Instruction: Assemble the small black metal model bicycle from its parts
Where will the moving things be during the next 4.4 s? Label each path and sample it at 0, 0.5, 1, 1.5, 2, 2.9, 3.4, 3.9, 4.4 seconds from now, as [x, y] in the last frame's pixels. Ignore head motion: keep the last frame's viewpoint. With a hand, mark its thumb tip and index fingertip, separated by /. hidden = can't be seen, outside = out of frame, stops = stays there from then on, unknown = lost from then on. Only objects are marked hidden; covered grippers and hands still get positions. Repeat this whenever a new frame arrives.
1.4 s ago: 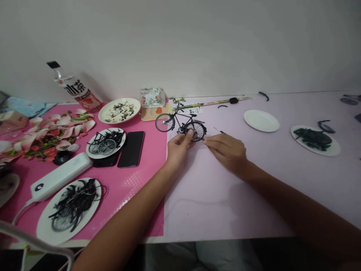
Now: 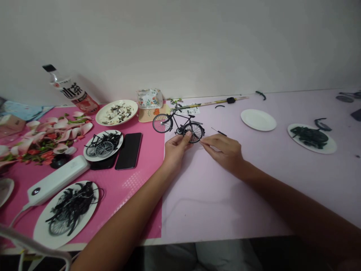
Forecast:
small black model bicycle: [179, 126] [181, 125] [182, 124] [189, 127] [193, 127] [204, 130] [203, 130] [208, 130] [207, 132]
left hand: [193, 132]/[188, 143] [201, 137]/[188, 145] [200, 139]/[193, 139] [206, 145]/[199, 142] [204, 148]/[201, 142] [208, 153]/[205, 152] [208, 151]/[205, 151] [196, 147]/[193, 144] [141, 146]/[142, 147]
right hand: [204, 144]/[197, 144] [200, 149]/[196, 149] [201, 147]/[202, 150] [205, 136]/[204, 138] [205, 136]/[208, 141] [204, 138]/[207, 140] stops

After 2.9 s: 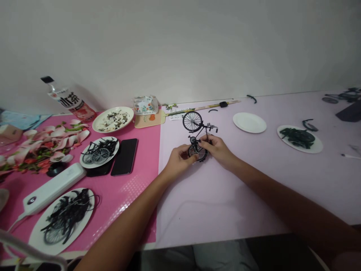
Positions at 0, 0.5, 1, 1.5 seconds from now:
left hand: [201, 156]/[198, 156] [200, 155]/[198, 154] [189, 151]/[187, 148] [137, 152]/[138, 153]

